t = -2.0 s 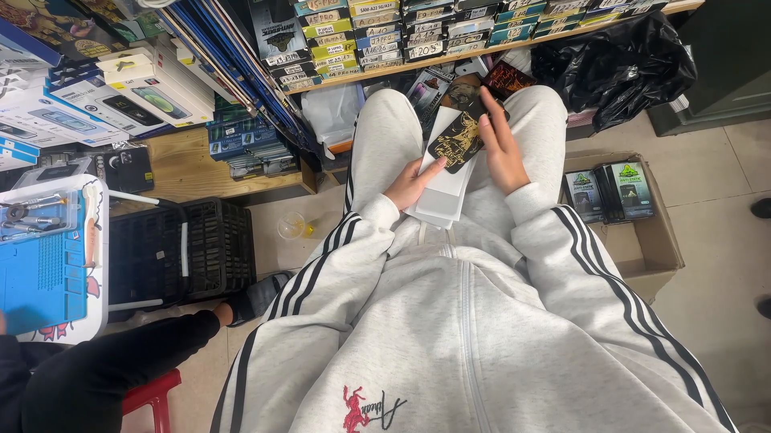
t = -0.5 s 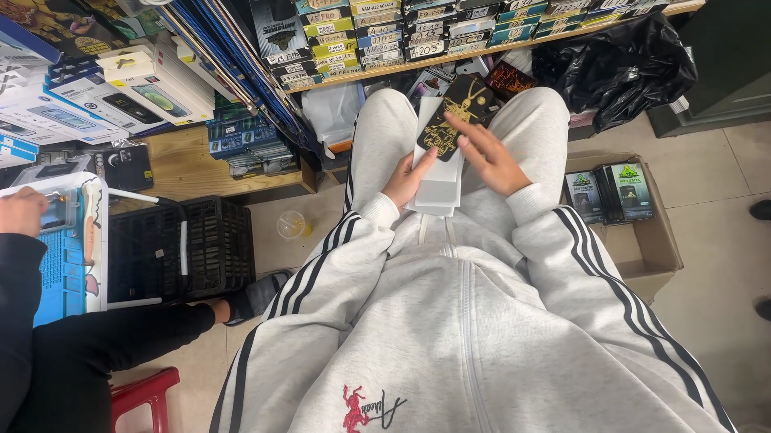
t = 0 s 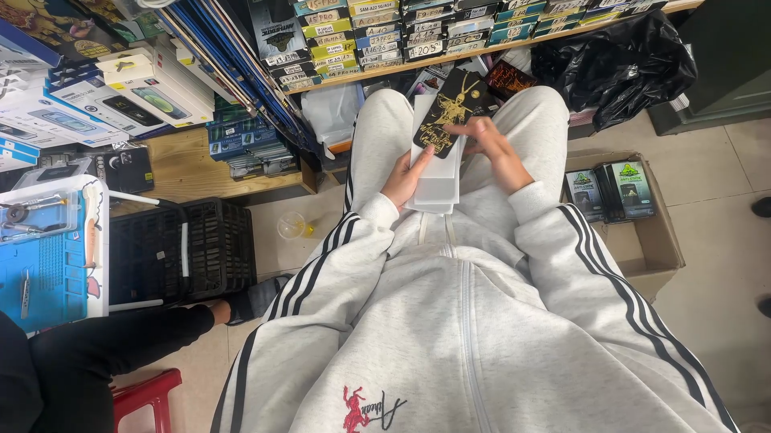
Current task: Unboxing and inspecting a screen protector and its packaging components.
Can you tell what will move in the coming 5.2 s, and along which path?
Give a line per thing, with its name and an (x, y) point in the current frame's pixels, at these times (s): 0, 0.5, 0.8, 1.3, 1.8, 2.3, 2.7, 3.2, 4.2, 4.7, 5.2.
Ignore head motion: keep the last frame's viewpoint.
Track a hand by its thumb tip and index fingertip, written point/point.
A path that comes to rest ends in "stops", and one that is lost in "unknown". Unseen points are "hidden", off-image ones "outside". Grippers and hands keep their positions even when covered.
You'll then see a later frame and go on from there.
black screen protector with gold warrior print: (452, 113) (457, 126) (454, 116) (470, 136) (463, 119) (464, 134) (454, 116) (454, 112) (462, 124) (457, 123) (461, 127)
translucent white sleeve: (436, 159) (443, 166) (438, 162) (449, 173) (443, 169) (448, 171) (439, 160) (438, 159) (443, 170) (441, 165) (447, 169)
stack of white sleeves: (434, 170) (439, 176) (434, 172) (445, 182) (440, 177) (445, 180) (436, 170) (436, 169) (441, 178) (438, 175) (444, 177)
left hand: (438, 144)/(441, 158) (444, 154)/(446, 165) (440, 148)/(443, 161) (449, 161)/(451, 174) (440, 159)/(444, 168) (449, 160)/(451, 172) (442, 144)/(444, 159) (437, 146)/(440, 158) (445, 155)/(447, 166) (444, 148)/(447, 162) (463, 144)/(436, 151)
right hand: (479, 122)/(446, 128) (485, 115)/(473, 90) (444, 147)/(424, 141) (500, 99)/(492, 77) (443, 151)/(423, 142) (482, 108)/(480, 81) (444, 140)/(434, 111) (455, 139)/(439, 131) (452, 136)/(438, 129) (447, 138)/(440, 111) (467, 133)/(454, 120)

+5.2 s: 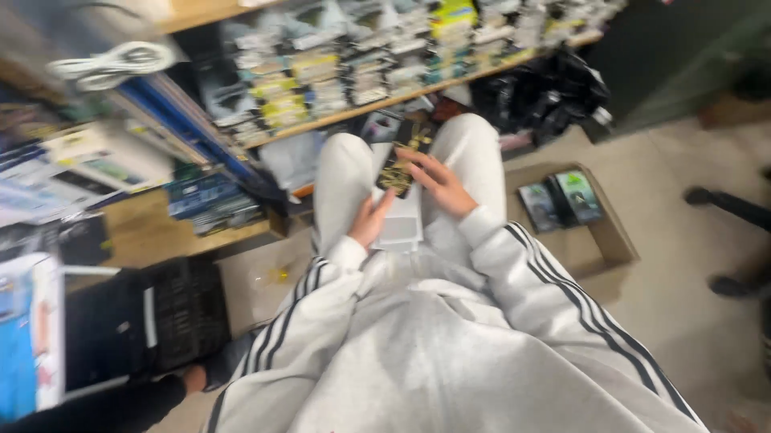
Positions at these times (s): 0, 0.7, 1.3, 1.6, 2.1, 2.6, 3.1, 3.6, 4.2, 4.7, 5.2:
black screen protector with gold warrior print: (405, 160) (397, 151) (391, 153) (396, 163) (393, 158) (398, 158) (403, 164) (406, 161) (399, 177) (431, 136) (420, 145)
stack of white sleeves: (398, 208) (390, 203) (382, 208) (387, 210) (385, 212) (389, 208) (390, 210) (390, 210) (383, 209) stops
left hand: (408, 176)/(387, 184) (393, 180)/(393, 186) (379, 188)/(385, 200) (389, 186)/(388, 194) (382, 193)/(389, 198) (390, 190)/(398, 199) (392, 191)/(395, 206) (395, 194)/(396, 205) (379, 183)/(386, 176) (392, 192)/(394, 198) (388, 190)/(394, 192)
right hand: (409, 166)/(397, 155) (394, 163)/(381, 157) (380, 182)/(368, 183) (399, 152)/(396, 124) (378, 188)/(366, 196) (394, 160)/(384, 143) (406, 152)/(400, 127) (413, 149)/(416, 134) (395, 164)/(400, 150) (442, 121)/(450, 122) (426, 138)/(436, 128)

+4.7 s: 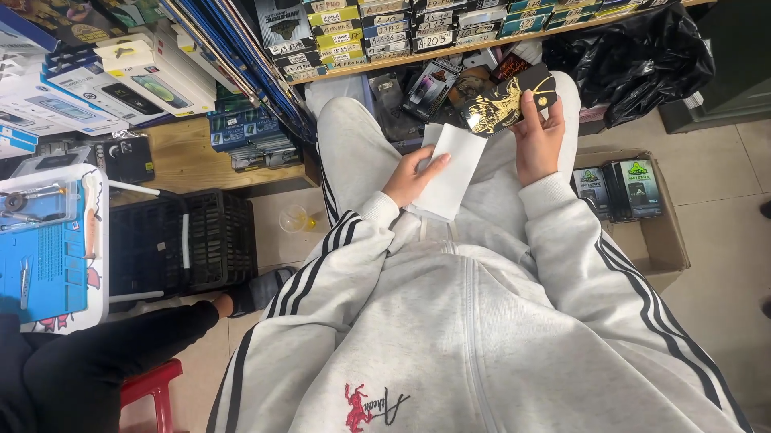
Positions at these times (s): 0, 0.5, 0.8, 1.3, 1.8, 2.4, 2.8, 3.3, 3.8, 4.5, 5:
black screen protector with gold warrior print: (507, 101) (490, 110) (489, 112) (454, 162) hidden hidden hidden hidden hidden hidden hidden
translucent white sleeve: (448, 172) (448, 172) (448, 173) (446, 174) (456, 160) (622, 227) (586, 275) hidden hidden hidden hidden
translucent white sleeve: hidden hidden hidden hidden (431, 136) (435, 169) (442, 169) (434, 168) (434, 161) (444, 162) (450, 169)
left hand: (451, 157)/(451, 165) (444, 156)/(449, 159) (443, 153)/(433, 170) (439, 153)/(445, 158) (429, 140)/(440, 140) (426, 148)/(440, 162) (433, 145)/(449, 159) (429, 152)/(442, 149) (435, 152)/(436, 130) (453, 166)/(448, 152) (451, 172)/(449, 174)
right hand: (525, 84)/(533, 87) (500, 103)/(512, 93) (497, 107)/(517, 84) (475, 118)/(468, 118) (482, 118)/(480, 117) (658, 234)/(659, 243) (598, 280)/(603, 283) (611, 266)/(647, 278) (461, 110)/(467, 95) (466, 114)/(462, 116) (487, 105)/(485, 118)

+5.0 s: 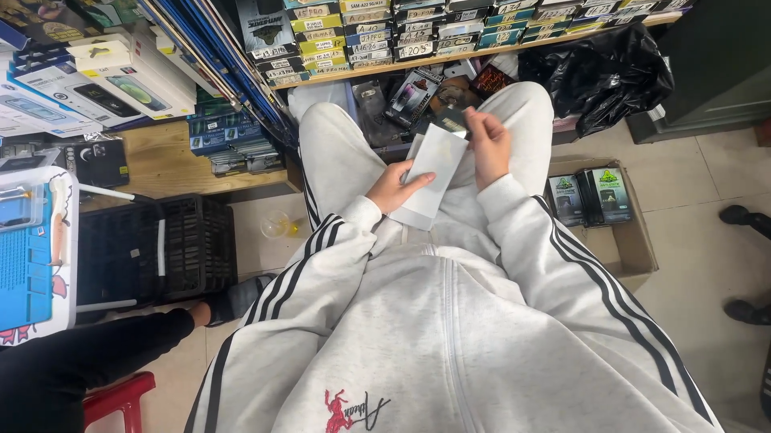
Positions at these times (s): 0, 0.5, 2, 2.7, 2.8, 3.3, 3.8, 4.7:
black screen protector with gold gorilla logo: (452, 124) (479, 108) (419, 114) (429, 122) (430, 123) (436, 128) stops
translucent white sleeve: (434, 171) (432, 167) (411, 166) (419, 169) (417, 169) (421, 173) stops
stack of white sleeves: (423, 184) (421, 182) (409, 172) (416, 176) stops
left hand: (435, 173)/(433, 176) (433, 165)/(431, 174) (408, 141)/(411, 160) (421, 147)/(420, 165) (420, 145)/(420, 164) (423, 151)/(421, 166) (422, 154)/(422, 170) (420, 158)/(426, 166)
right hand: (469, 109)/(467, 122) (506, 98)/(502, 114) (417, 158)/(405, 141) (445, 124)/(442, 96) (428, 142)/(419, 118) (453, 113)/(443, 97) (426, 142)/(414, 122) (453, 118)/(460, 84)

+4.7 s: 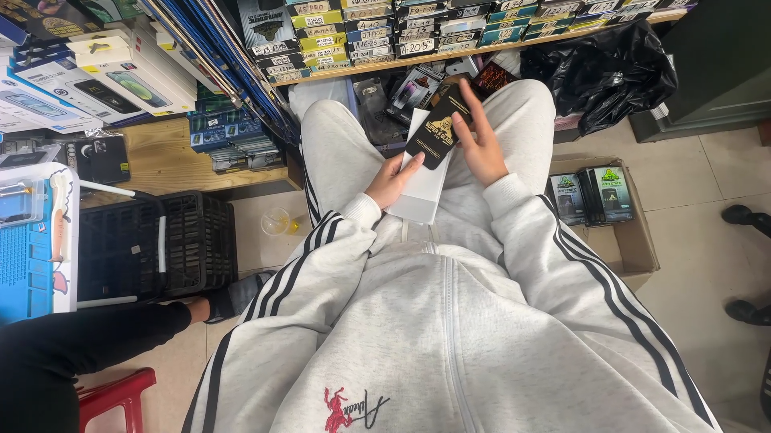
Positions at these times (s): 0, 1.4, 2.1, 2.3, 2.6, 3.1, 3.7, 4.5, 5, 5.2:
black screen protector with gold gorilla logo: (440, 130) (432, 125) (418, 111) (426, 117) (434, 125) (434, 122) (437, 131) (439, 131) (439, 124) (439, 130)
left hand: (421, 156)/(427, 165) (423, 147)/(422, 165) (411, 134)/(414, 152) (418, 142)/(419, 161) (424, 151)/(422, 168) (422, 146)/(422, 165) (424, 153)/(424, 168) stops
right hand: (455, 116)/(462, 82) (463, 112)/(457, 87) (439, 132)/(421, 144) (460, 112)/(438, 106) (461, 112)/(456, 86) (428, 141)/(412, 141) (439, 126)/(429, 101) (456, 112)/(458, 83) (429, 136)/(418, 147) (445, 115)/(432, 103)

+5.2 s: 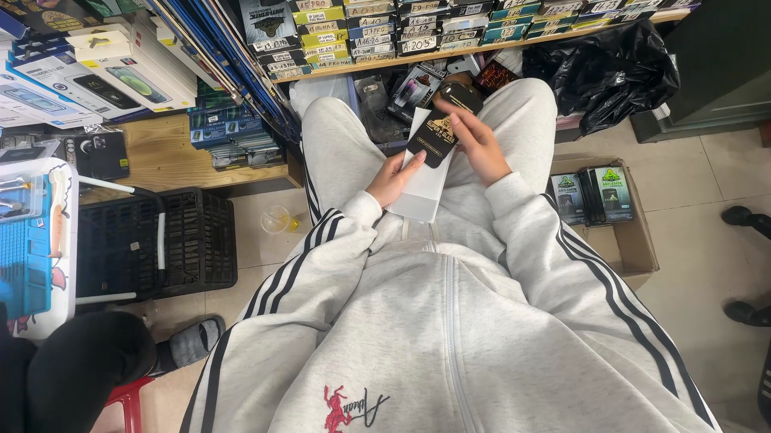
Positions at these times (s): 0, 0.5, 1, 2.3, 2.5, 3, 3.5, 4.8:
black screen protector with gold gorilla logo: (441, 127) (430, 115) (431, 112) (468, 117) (457, 125) (484, 102) (471, 107) hidden
left hand: (426, 153)/(423, 168) (422, 139)/(423, 159) (421, 139)/(420, 158) (422, 153)/(427, 158) (418, 150)/(423, 162) (432, 154)/(434, 161) (431, 156)/(436, 159) (426, 152)/(431, 150)
right hand: (447, 112)/(434, 100) (430, 136)/(420, 116) (444, 120)/(428, 116) (473, 105)/(477, 110) (458, 112)/(465, 116) (495, 93)/(496, 100) (475, 96)/(474, 100) (439, 129)/(441, 119)

